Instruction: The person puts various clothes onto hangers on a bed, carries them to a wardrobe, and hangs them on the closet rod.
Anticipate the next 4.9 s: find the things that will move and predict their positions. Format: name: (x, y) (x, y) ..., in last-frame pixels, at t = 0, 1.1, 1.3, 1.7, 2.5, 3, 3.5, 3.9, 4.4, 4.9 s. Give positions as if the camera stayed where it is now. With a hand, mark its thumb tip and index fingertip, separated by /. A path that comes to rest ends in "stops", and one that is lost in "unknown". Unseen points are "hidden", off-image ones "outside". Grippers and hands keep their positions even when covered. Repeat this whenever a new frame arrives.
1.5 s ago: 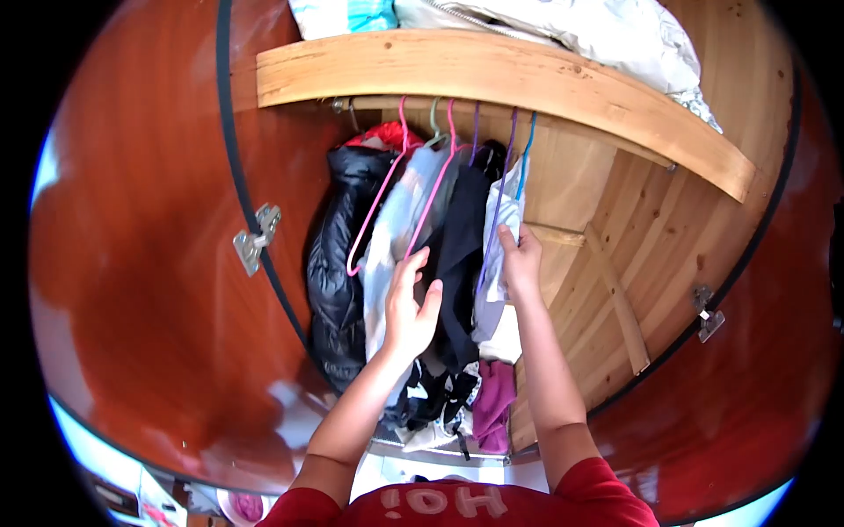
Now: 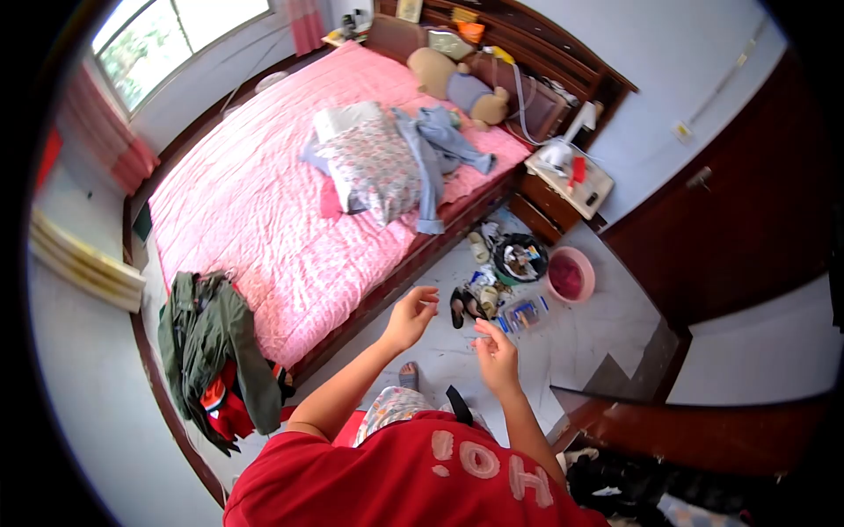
olive green jacket on pink hanger: (211, 340) (211, 340) (211, 340) (212, 343) (184, 288) (228, 241) (273, 203) (309, 200) (261, 250) (241, 274)
left hand: (432, 308)/(434, 292) (215, 376)/(198, 372) (209, 373)/(193, 368) (209, 376)/(198, 370) (143, 285)/(133, 284) (167, 204)/(163, 199) (202, 156)/(173, 127) (230, 160)/(228, 136) (197, 245)/(188, 224) (214, 307)/(212, 306)
right hand: (479, 341)/(480, 321) (290, 321)/(288, 318) (262, 312)/(261, 308) (238, 308)/(245, 308) (188, 247)/(195, 246) (234, 219)/(257, 225) (375, 156)/(382, 160) (418, 140)/(422, 129) (303, 217)/(302, 174) (251, 262)/(256, 256)

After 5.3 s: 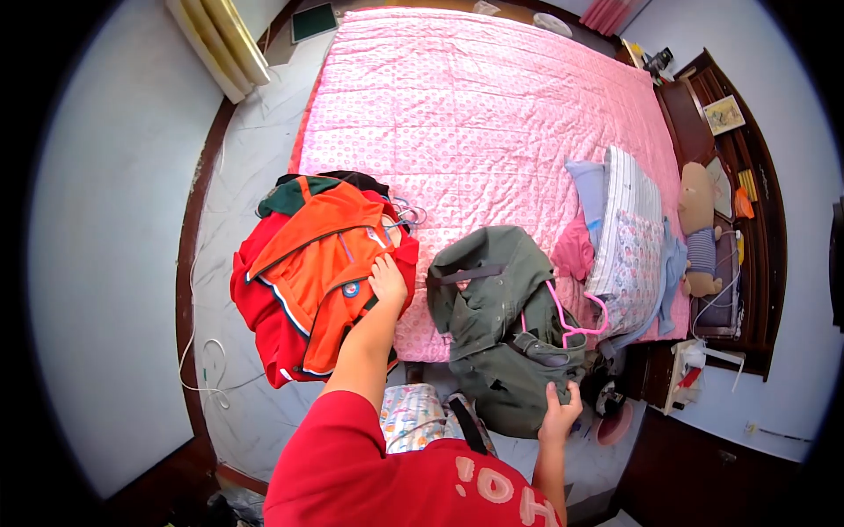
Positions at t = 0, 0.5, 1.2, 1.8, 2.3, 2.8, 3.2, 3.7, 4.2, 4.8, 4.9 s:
olive green jacket on pink hanger: (501, 323) (515, 339) (620, 501) outside outside outside hidden hidden hidden hidden hidden
orange jacket on blue hanger: (327, 263) (317, 258) (590, 334) (607, 496) outside outside outside outside outside hidden hidden
left hand: (393, 271)/(384, 254) (373, 278)/(370, 268) (548, 410)/(564, 409) (627, 498)/(626, 498) outside outside outside outside outside outside outside
right hand: (552, 384)/(558, 383) (546, 396)/(554, 395) (597, 526)/(598, 525) outside outside outside unknown

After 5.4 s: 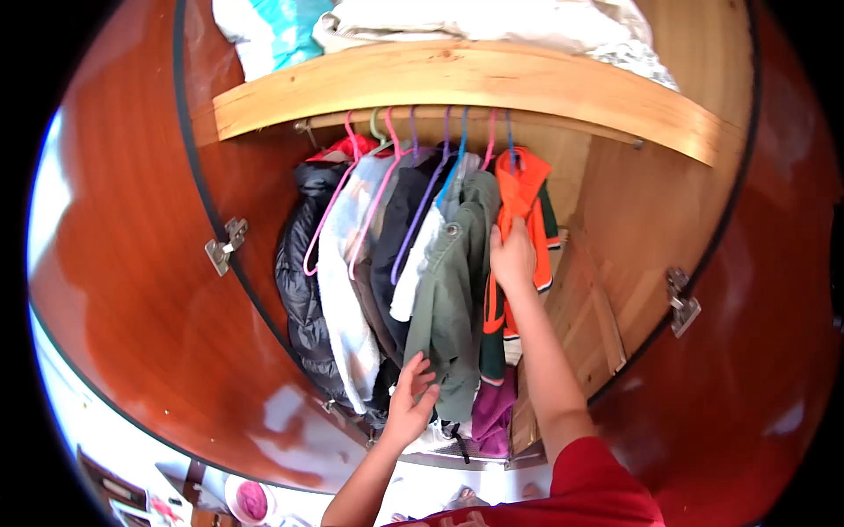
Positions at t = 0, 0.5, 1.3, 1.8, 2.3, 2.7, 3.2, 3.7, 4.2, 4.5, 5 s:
orange jacket on blue hanger: (520, 224) (511, 279) stops
left hand: (434, 390)/(420, 355) (352, 464)/(331, 443) unknown
right hand: (496, 229)/(511, 219) (365, 476)/(350, 457) unknown

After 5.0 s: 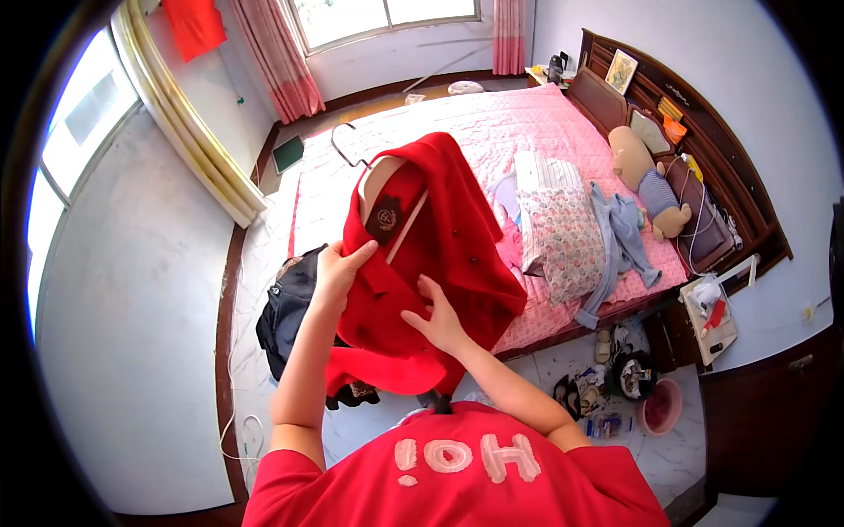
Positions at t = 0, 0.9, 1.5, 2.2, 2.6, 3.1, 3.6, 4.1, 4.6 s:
red coat on white hanger: (429, 270) (448, 293) (438, 307) (448, 313) (498, 303) (624, 421) outside outside outside
black garment on purple hanger: (290, 310) (290, 310) (290, 310) (302, 287) (321, 246) (573, 359) (656, 440) outside outside
left hand: (373, 243)/(369, 245) (403, 296)/(421, 295) (356, 310)/(355, 305) (339, 280)/(341, 286) (355, 266)/(360, 272) (551, 366)/(559, 372) (666, 454)/(659, 460) outside unknown
right hand: (403, 305)/(410, 285) (412, 286)/(425, 272) (428, 309)/(430, 297) (424, 314)/(427, 301) (507, 329)/(527, 298) outside/(678, 485) unknown

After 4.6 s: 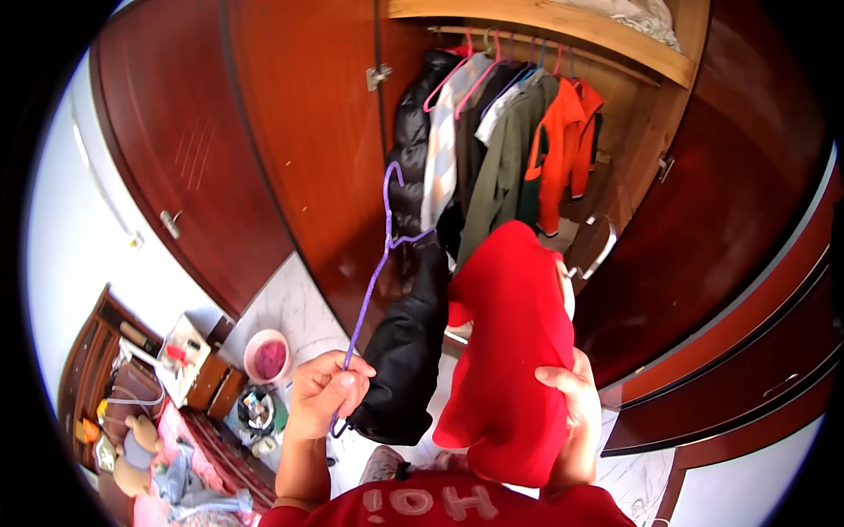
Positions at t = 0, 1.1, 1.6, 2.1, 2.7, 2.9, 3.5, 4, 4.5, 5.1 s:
red coat on white hanger: (512, 356) (588, 213) (600, 206) (604, 208) (620, 223) (620, 223) (620, 223) hidden hidden hidden
black garment on purple hanger: (402, 349) (481, 235) (514, 260) (546, 235) (584, 217) (584, 217) (584, 217) hidden hidden hidden
left hand: (347, 375)/(369, 372) (463, 155)/(473, 163) (518, 148)/(527, 159) (594, 103)/(599, 111) (586, 139)/(592, 137) (508, 180)/(514, 180) (330, 377)/(330, 369) (271, 518)/(268, 512) outside outside
right hand: (543, 372)/(530, 343) (605, 104)/(605, 104) (601, 149)/(615, 134) (610, 172)/(626, 150) (583, 167)/(584, 162) (513, 182)/(512, 179) (344, 367)/(330, 365) (289, 488)/(271, 492) outside outside

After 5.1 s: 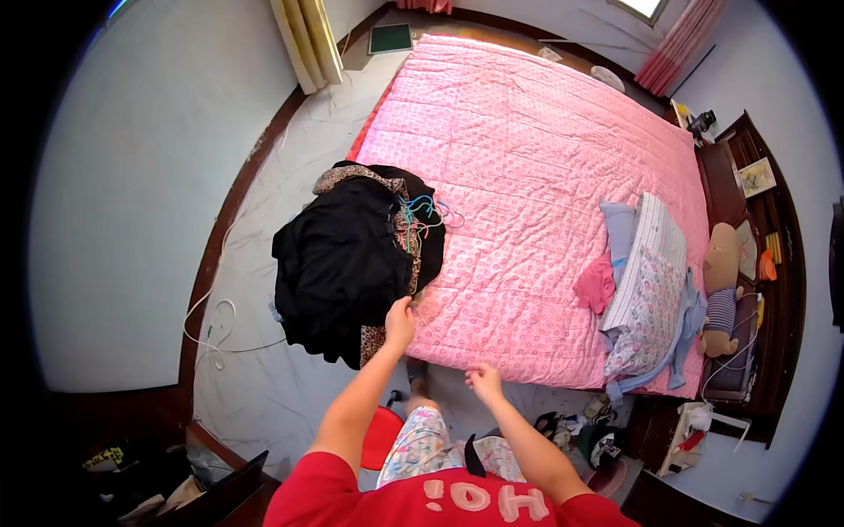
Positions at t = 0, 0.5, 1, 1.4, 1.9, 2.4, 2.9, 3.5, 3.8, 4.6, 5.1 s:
black clothes on green and pink hangers: (340, 263) (336, 247) (310, 254) (290, 246) (286, 252) (276, 269) (364, 308) (678, 451) outside outside outside
leopard print top on blue hanger: (405, 237) (405, 237) (373, 241) (363, 237) (359, 237) (364, 221) (632, 272) outside outside outside outside
left hand: (408, 307)/(409, 298) (404, 262)/(399, 259) (301, 283)/(302, 277) (284, 283)/(287, 278) (281, 292)/(284, 286) (265, 306)/(270, 305) (361, 310)/(368, 312) (642, 479)/(652, 456) outside outside outside
right hand: (472, 374)/(466, 367) (432, 315)/(428, 311) (400, 268)/(418, 268) (408, 261)/(417, 258) (377, 257)/(386, 249) (416, 246)/(420, 230) (667, 377)/(683, 355) outside outside outside outside

